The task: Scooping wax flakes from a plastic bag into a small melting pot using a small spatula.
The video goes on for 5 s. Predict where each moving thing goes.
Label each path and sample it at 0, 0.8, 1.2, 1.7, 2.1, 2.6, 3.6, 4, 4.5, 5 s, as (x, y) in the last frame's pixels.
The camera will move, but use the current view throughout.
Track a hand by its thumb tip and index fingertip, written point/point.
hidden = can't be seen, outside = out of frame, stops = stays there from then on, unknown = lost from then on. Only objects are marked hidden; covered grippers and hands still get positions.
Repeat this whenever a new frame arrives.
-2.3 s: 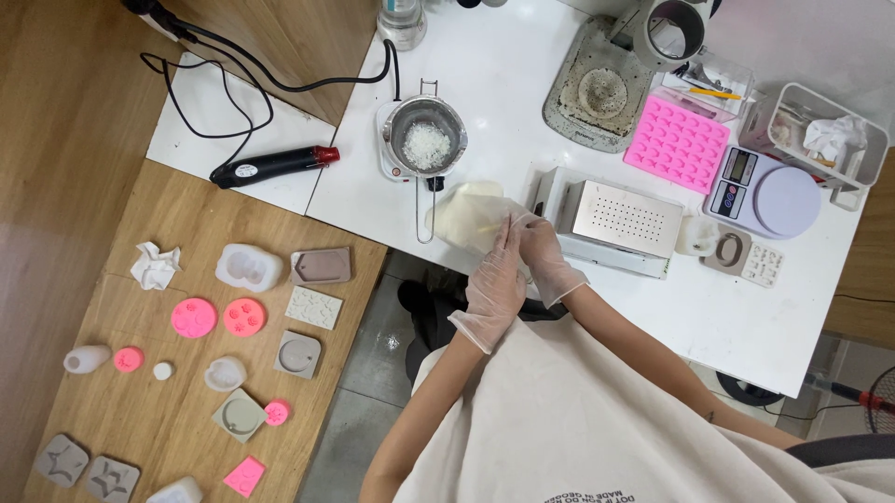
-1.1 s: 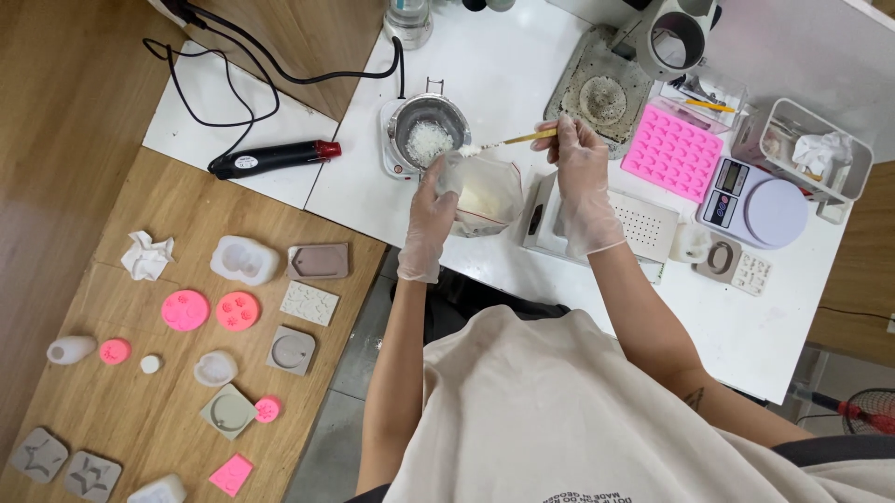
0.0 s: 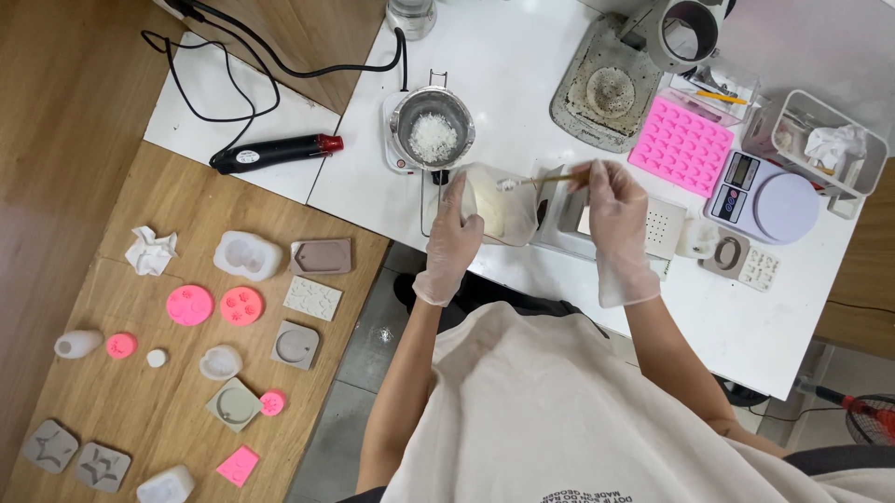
clear plastic bag of wax flakes: (494, 204) (481, 225) (485, 225) (495, 219) (505, 220) (482, 194) (490, 204) (472, 209) stops
small wooden-handled spatula: (541, 179) (518, 219) (511, 231) (522, 223) (538, 211) (529, 161) (533, 166) (506, 217) stops
left hand: (474, 219)/(463, 168) (520, 278)/(525, 225) (519, 269)/(522, 220) (509, 263)/(512, 207) (479, 239)/(472, 181) (454, 195)/(443, 160) (466, 219)/(453, 172) (489, 258)/(492, 205) (501, 259)/(507, 216) (499, 264)/(504, 207)
right hand: (593, 164)/(571, 170) (518, 229)/(515, 236) (520, 224)/(512, 229) (550, 214)/(534, 216) (586, 197)/(566, 205) (581, 143)/(559, 153) (578, 152)/(558, 160) (509, 219)/(516, 233) (505, 220)/(508, 234) (519, 214)/(515, 220)

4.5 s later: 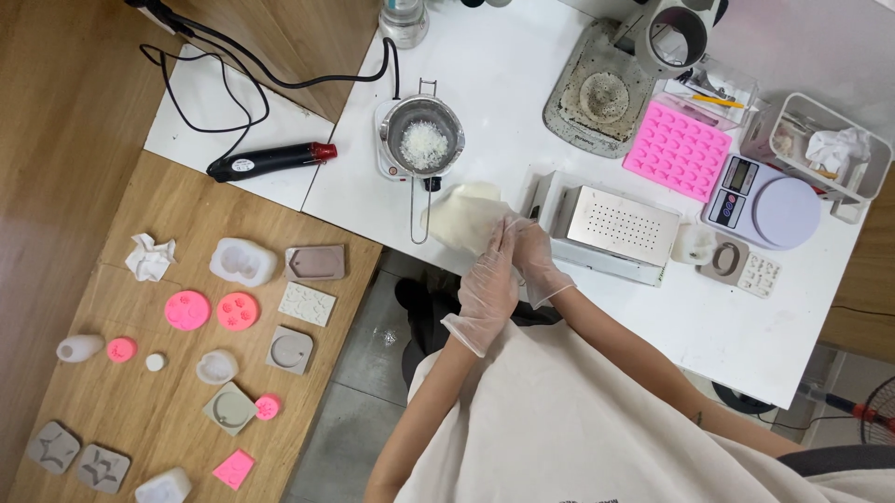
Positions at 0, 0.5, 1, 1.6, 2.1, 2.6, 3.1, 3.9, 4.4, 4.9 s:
clear plastic bag of wax flakes: (470, 219) (475, 218) (496, 217) (485, 188) (487, 191) (489, 196) (467, 205) (480, 209) (491, 190) (482, 186)
small wooden-handled spatula: (508, 226) (509, 229) (527, 210) (513, 125) (460, 118) (528, 180) (520, 193) (510, 211) (529, 178) (478, 103)
left hand: (503, 264)/(509, 221) (502, 269)/(506, 212) (474, 241)/(470, 183) (457, 192)/(444, 146) (469, 203)/(456, 160) (465, 215)/(452, 164) (492, 254)/(496, 202) (491, 246)/(488, 190) (461, 207)/(452, 155) (452, 196)/(442, 158)
right hand: (506, 226)/(510, 239) (520, 220)/(516, 225) (570, 189)/(549, 201) (567, 96)/(543, 110) (463, 118)/(467, 119) (569, 162)/(550, 171) (503, 222)/(508, 228) (537, 196)/(522, 204) (578, 155)/(557, 169) (519, 83)/(499, 94)

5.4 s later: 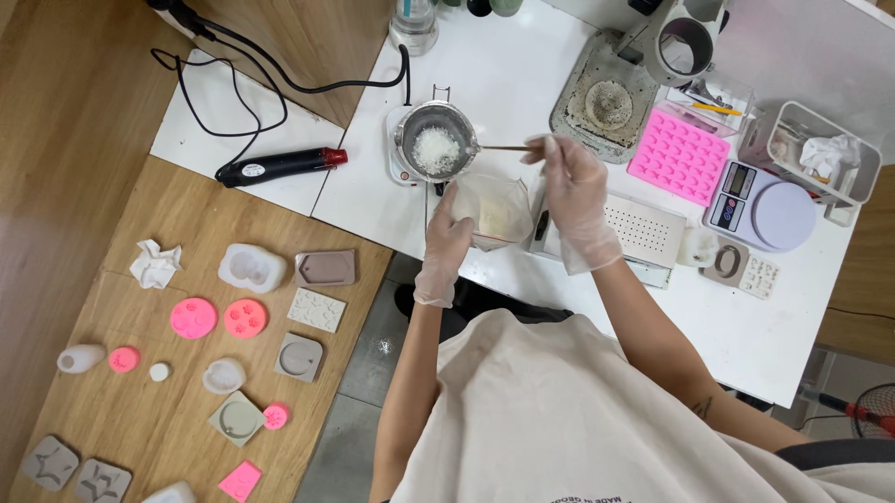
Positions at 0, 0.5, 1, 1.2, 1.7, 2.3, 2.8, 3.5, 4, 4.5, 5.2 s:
clear plastic bag of wax flakes: (492, 208) (489, 223) (476, 223) (479, 222) (496, 224) (486, 205) (493, 208) (489, 200) (474, 195) (481, 201) (504, 200)
small wooden-handled spatula: (503, 148) (517, 231) (501, 231) (496, 230) (527, 229) (531, 164) (474, 143) (518, 203) (512, 202) (506, 202) (539, 189)
left hand: (468, 223)/(456, 182) (494, 260)/(487, 203) (511, 275)/(515, 226) (509, 273)/(515, 223) (496, 259)/(498, 204) (453, 209)/(450, 170) (463, 212)/(460, 173) (488, 236)/(483, 181) (500, 242)/(503, 191) (498, 244)/(503, 191) (476, 214)/(464, 163)
right hand: (548, 140)/(530, 147) (528, 231)/(531, 241) (520, 241)/(519, 246) (520, 234)/(514, 239) (564, 216)/(545, 224) (587, 146)/(562, 157) (484, 142)/(492, 152) (529, 203)/(533, 207) (505, 201)/(506, 201) (516, 191)/(511, 206) (587, 169)/(565, 182)

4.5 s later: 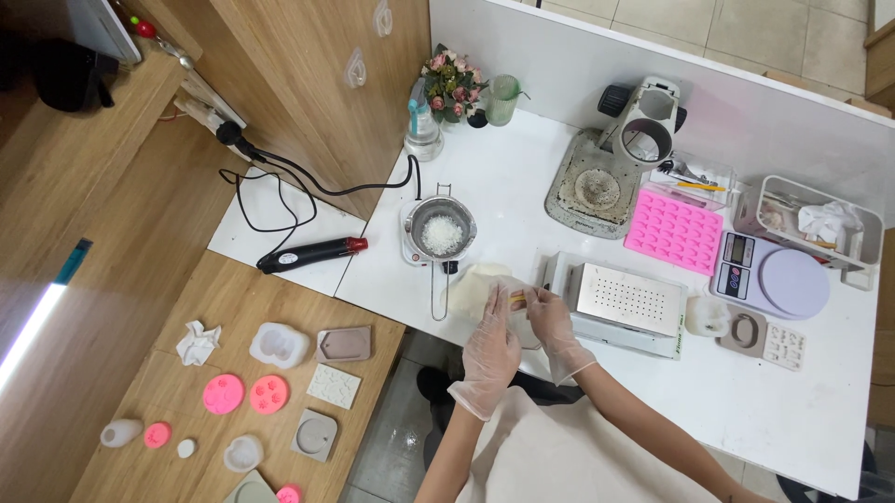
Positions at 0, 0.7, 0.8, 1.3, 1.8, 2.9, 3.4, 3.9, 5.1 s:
clear plastic bag of wax flakes: (488, 296) (508, 296) (508, 298) (501, 304) (502, 308) (495, 322) (494, 325) (509, 325) (492, 313)
small wooden-handled spatula: (513, 299) (539, 286) (540, 285) (511, 238) (491, 236) hidden (507, 338) (528, 323) (493, 256)
left hand: (505, 335)/(506, 287) (483, 308)/(472, 264) (484, 306)/(473, 265) (479, 309)/(470, 272) (482, 319)/(473, 278) (518, 369)/(522, 322) (520, 372)/(523, 323) (485, 343)/(484, 297) (466, 323)/(459, 285)
right hand: (521, 290)/(518, 303) (579, 269)/(561, 280) (580, 267)/(562, 279) (554, 223)/(536, 231) (515, 229)/(510, 237) (526, 344)/(527, 348) (525, 332)/(523, 340) (565, 310)/(551, 322) (515, 254)/(513, 258)

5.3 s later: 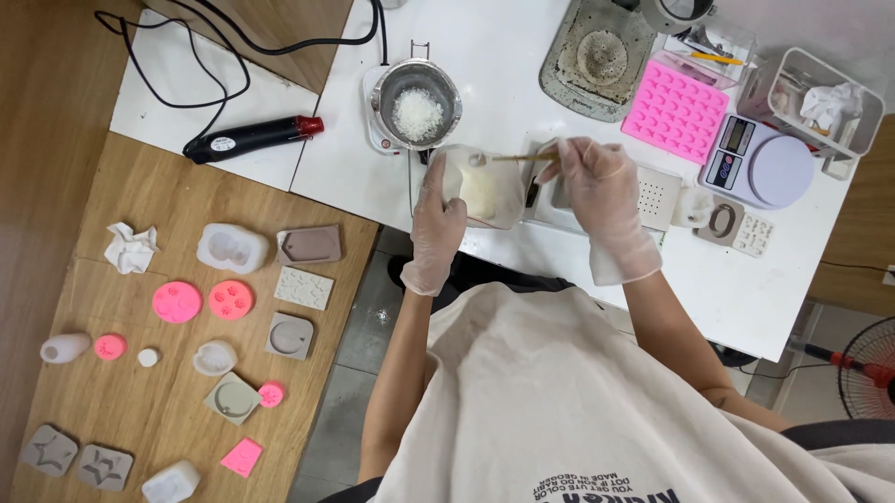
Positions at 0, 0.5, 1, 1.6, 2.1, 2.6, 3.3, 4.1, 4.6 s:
clear plastic bag of wax flakes: (484, 186) (469, 190) (467, 185) (485, 193) (471, 177) (473, 181) (478, 197) (461, 188) (465, 187)
small wooden-handled spatula: (517, 158) hidden hidden (518, 192) (519, 138) (463, 110) (511, 199) hidden hidden
left hand: (454, 203)/(441, 150) (504, 241)/(513, 192) (507, 234)/(512, 192) (478, 227)/(483, 164) (444, 185)/(435, 142) (444, 189)/(434, 148) (478, 224)/(467, 163) (505, 238)/(509, 194) (506, 237)/(511, 189)
right hand: (557, 145)/(554, 170) (508, 206)/(509, 216) (504, 199)/(504, 211) (563, 182)/(541, 194) (575, 120)/(549, 137) (482, 105)/(486, 112) (525, 193)/(533, 195) (496, 202)/(500, 212) (508, 198)/(506, 208)

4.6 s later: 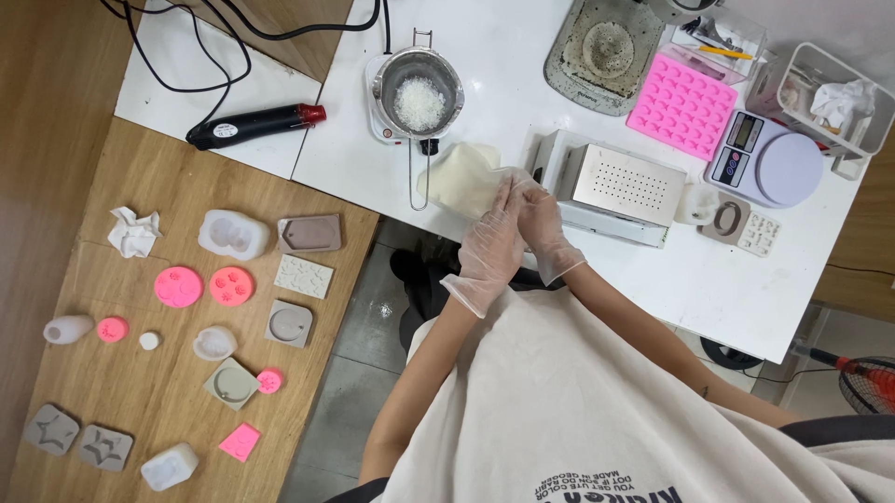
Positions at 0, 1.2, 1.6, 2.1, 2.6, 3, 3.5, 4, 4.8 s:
clear plastic bag of wax flakes: (470, 182) (478, 171) (481, 172) (491, 183) (475, 184) (476, 180) (478, 175) (500, 180) (474, 166)
small wooden-handled spatula: hidden (482, 89) (464, 82) (523, 190) hidden hidden hidden (527, 180) (487, 91)
left hand: (511, 233)/(517, 185) (446, 182)/(440, 143) (455, 184)/(444, 140) (471, 200)/(462, 146) (511, 238)/(516, 186) (515, 233)/(520, 183) (513, 229)/(521, 175) (478, 201)/(475, 142) (437, 176)/(428, 134)
right hand: (513, 193)/(511, 204) (527, 74)/(508, 86) (485, 83)/(484, 83) (543, 179)/(549, 188) (519, 204)/(518, 215) (504, 197)/(510, 206) (521, 185)/(520, 198) (564, 167)/(542, 176) (532, 69)/(507, 86)

